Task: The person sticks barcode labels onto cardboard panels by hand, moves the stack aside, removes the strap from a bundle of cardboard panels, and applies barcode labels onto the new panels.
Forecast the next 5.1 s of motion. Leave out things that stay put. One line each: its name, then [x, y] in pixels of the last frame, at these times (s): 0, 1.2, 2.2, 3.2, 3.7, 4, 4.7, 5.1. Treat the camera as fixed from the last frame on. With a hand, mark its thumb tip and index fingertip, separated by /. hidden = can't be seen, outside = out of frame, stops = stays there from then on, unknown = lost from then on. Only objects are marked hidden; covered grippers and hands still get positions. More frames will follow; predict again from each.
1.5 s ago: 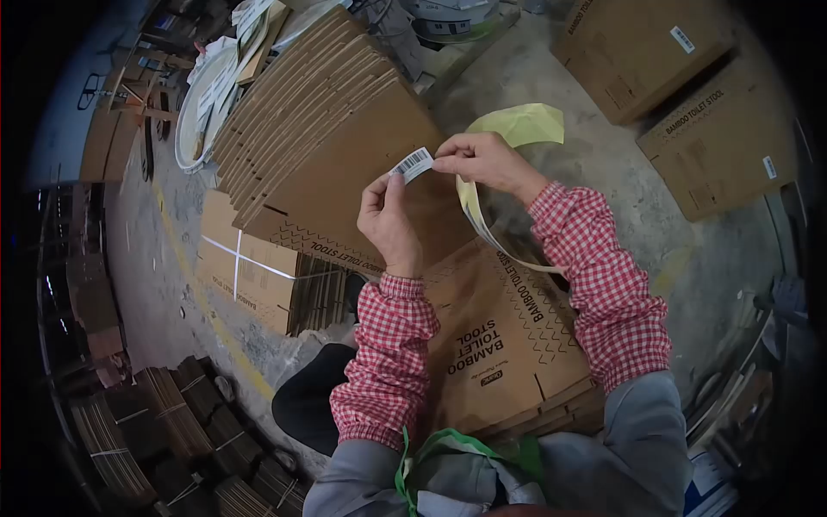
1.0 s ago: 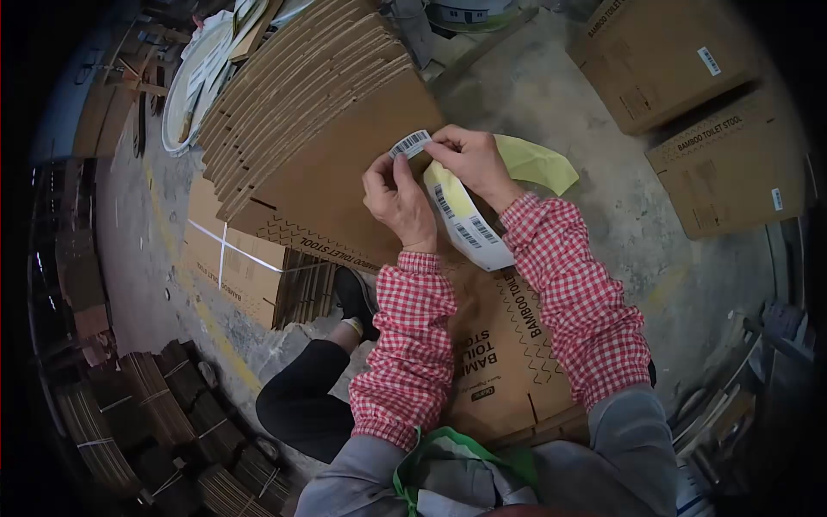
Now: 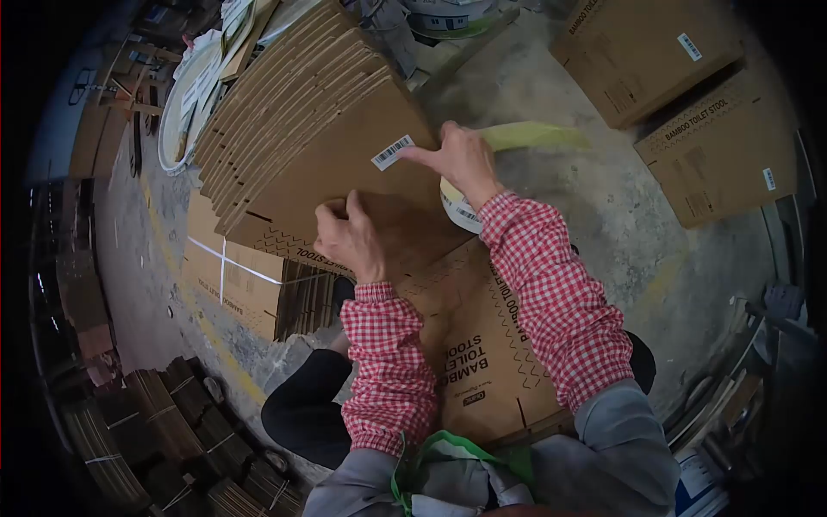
barcode label strip with yellow backing: [463, 207] [565, 195] [548, 380] [524, 345] [552, 247] [546, 278] [493, 138] [496, 154]
white barcode label: hidden hidden hidden hidden [478, 361] [431, 226] [393, 145] [392, 143]
left hand: [359, 194]/[343, 203] [447, 355]/[436, 287] [512, 368]/[516, 356] [482, 360]/[493, 366] [421, 323]/[412, 316] [396, 224]/[396, 220] [385, 155]/[381, 157] [383, 154]/[378, 155]
right hand: [402, 155]/[447, 144] [589, 172]/[587, 156] [538, 341]/[542, 337] [532, 336]/[533, 342] [578, 177]/[561, 204] [477, 221]/[480, 210] [411, 142]/[420, 143] [408, 141]/[417, 141]

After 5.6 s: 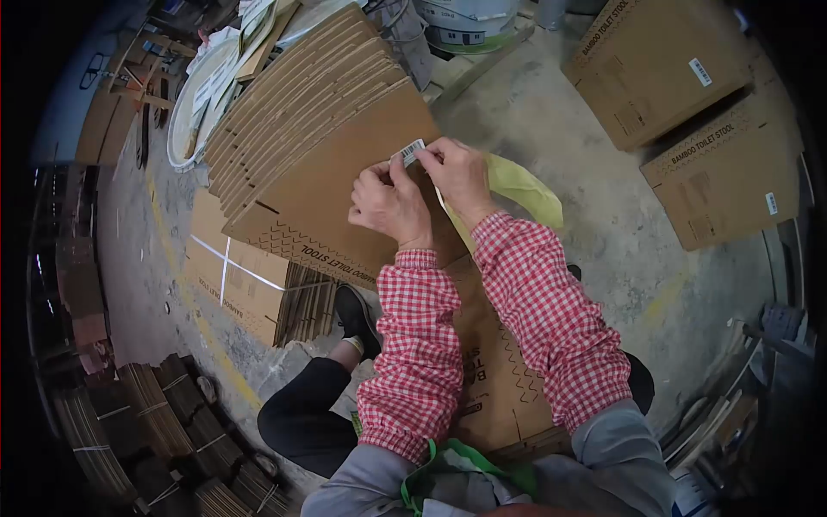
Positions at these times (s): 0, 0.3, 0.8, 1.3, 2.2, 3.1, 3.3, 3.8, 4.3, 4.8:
barcode label strip with yellow backing: [514, 181] [537, 164] [477, 207] [614, 253] [563, 359] [554, 390] [552, 418] [553, 414] [549, 402] [528, 299]
white barcode label: hidden hidden hidden hidden hidden [538, 411] [533, 439] [520, 439] [527, 430] [443, 235]
white barcode label: hidden hidden hidden hidden hidden [570, 410] [563, 435] [543, 433] [543, 415] [527, 303]
flat printed cardboard panel: [336, 187] [336, 187] [368, 196] [441, 316] [476, 352] stops
left hand: [400, 155]/[387, 170] [357, 196]/[324, 200] [363, 187]/[300, 162] [428, 382]/[414, 351] [538, 382]/[554, 364] [520, 410]/[523, 362] [537, 418]/[548, 412] [537, 414]/[536, 412] [523, 404]/[524, 409] [411, 248]/[413, 240]
right hand: [420, 152]/[431, 154] [407, 170]/[454, 138] [463, 130]/[477, 149] [632, 241]/[635, 222] [576, 368]/[588, 361] [584, 380]/[592, 390] [564, 399]/[574, 406] [556, 395]/[574, 396] [557, 377]/[558, 373] [488, 262]/[489, 247]

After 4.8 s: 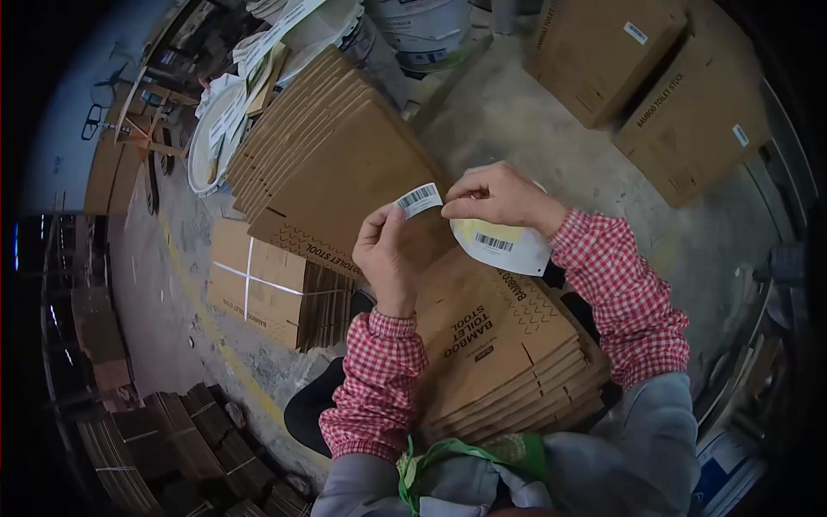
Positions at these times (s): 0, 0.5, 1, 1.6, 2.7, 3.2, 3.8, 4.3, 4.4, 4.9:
barcode label strip with yellow backing: [494, 238] [427, 197] [420, 197] [444, 199] [487, 193] [490, 270] [486, 277] [521, 214] [528, 222] [446, 189]
white barcode label: [417, 199] [384, 161] [381, 159] [381, 160] hidden hidden hidden hidden hidden hidden
white barcode label: [494, 242] [420, 194] [409, 195] [436, 190] [500, 202] [475, 269] [478, 297] [412, 264] [407, 219] [392, 158]
left hand: [395, 211]/[396, 207] [374, 173]/[371, 172] [372, 168]/[369, 169] [361, 182]/[349, 192] [431, 329]/[429, 263] [457, 270]/[441, 219] [458, 288]/[449, 279] [380, 262]/[375, 260] [376, 230]/[376, 228] [373, 165]/[373, 165]
right hand: [453, 211]/[455, 203] [396, 161]/[400, 157] [391, 158]/[397, 155] [393, 162]/[424, 153] [499, 155]/[494, 138] [486, 242]/[466, 215] [487, 265]/[480, 258] [519, 165]/[520, 173] [496, 184]/[507, 180] [410, 152]/[414, 150]

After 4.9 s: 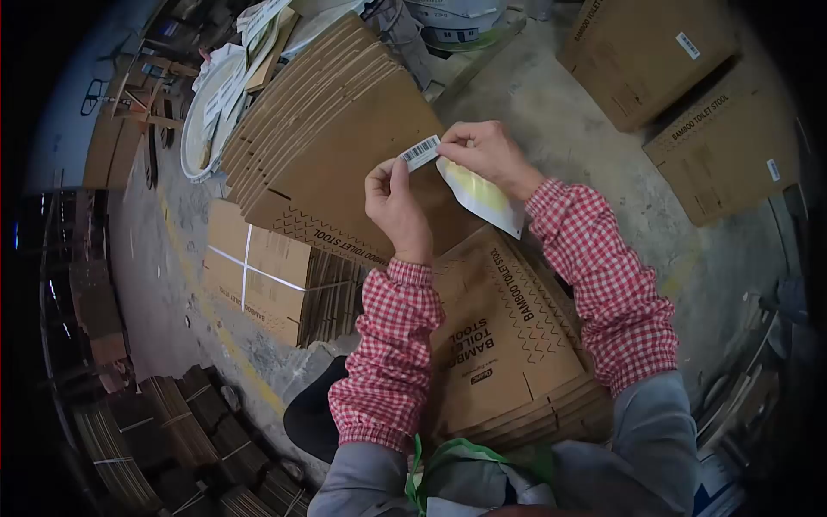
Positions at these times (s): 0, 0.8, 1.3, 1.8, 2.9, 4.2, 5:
barcode label strip with yellow backing: [481, 196] [455, 170] [514, 128] [499, 125] hidden hidden hidden
barcode label strip with yellow backing: hidden hidden hidden hidden hidden [216, 21] outside
white barcode label: [420, 154] [406, 134] [406, 135] [406, 134] hidden hidden hidden
flat printed cardboard panel: [351, 174] [351, 174] [351, 174] [362, 167] [463, 305] [455, 312] [466, 283]
left hand: [397, 162]/[397, 161] [393, 143]/[391, 147] [386, 152]/[357, 162] [359, 149]/[312, 133] [447, 311]/[455, 311] [270, 156]/[274, 156] outside
right hand: [442, 148]/[446, 146] [420, 129]/[427, 126] [411, 140]/[439, 105] [394, 143]/[436, 124] unknown

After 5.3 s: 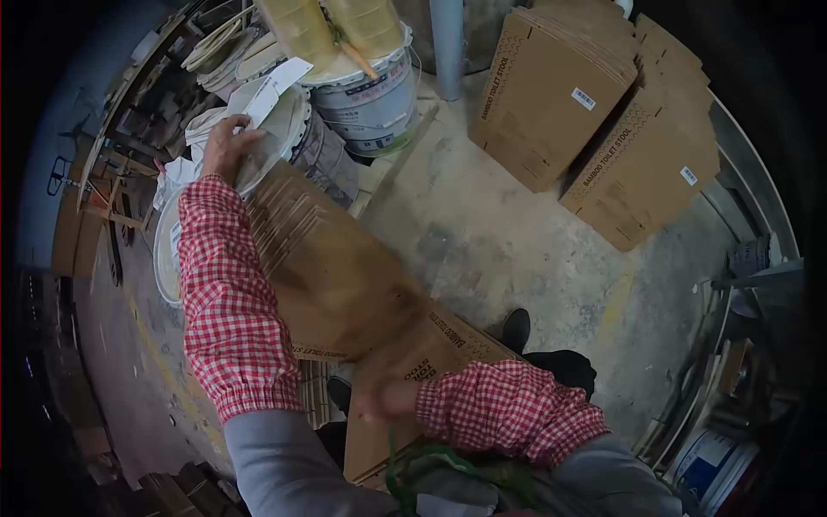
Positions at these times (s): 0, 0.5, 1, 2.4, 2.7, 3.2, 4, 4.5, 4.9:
barcode label strip with yellow backing: [261, 101] [259, 100] [316, 381] outside outside outside outside outside outside
flat printed cardboard panel: [413, 368] [417, 366] [431, 393] stops
left hand: [259, 130]/[249, 120] [244, 113]/[236, 116] [400, 412]/[402, 405] [446, 510]/outside [449, 503]/[450, 511] [442, 502]/[438, 502] [437, 505]/[437, 501] [433, 499]/[431, 494] [366, 500]/[361, 506]
right hand: [376, 413]/[369, 410] [361, 411]/[367, 403] [394, 318]/[363, 336] [469, 515]/[460, 506] [470, 504]/[460, 498] [466, 504]/[450, 494] [461, 515]/[449, 507] [463, 513]/[450, 504] [448, 507]/[429, 481]

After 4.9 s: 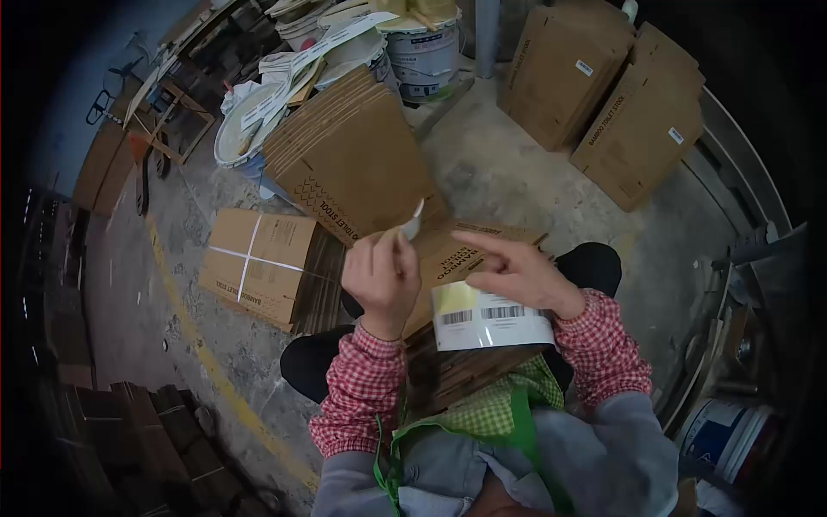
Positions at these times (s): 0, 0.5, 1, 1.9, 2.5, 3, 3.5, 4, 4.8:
barcode label strip with yellow backing: [488, 318] [519, 233] [468, 176] [430, 164] [418, 160] [415, 158] [415, 160] [416, 157] [477, 143]
white barcode label: [412, 222] [438, 191] [403, 141] [396, 143] [390, 137] [390, 136] [391, 139] [388, 136] [407, 140]
flat printed cardboard panel: [359, 174] [359, 174] [359, 174] [359, 174] [359, 174] [359, 174] [359, 174] [359, 174] [379, 170]
left hand: [397, 235]/[393, 231] [418, 194]/[407, 174] [395, 148]/[392, 152] [388, 149]/[387, 153] [384, 142]/[382, 146] [384, 142]/[382, 146] [385, 144]/[383, 147] [383, 139]/[379, 147] [369, 158]/[349, 141]
right hand: [476, 282]/[460, 236] [478, 208]/[452, 188] [422, 145]/[423, 128] [410, 142]/[410, 142] [398, 135]/[403, 136] [396, 134]/[403, 135] [399, 136]/[403, 135] [397, 135]/[417, 131] [462, 111]/[474, 122]

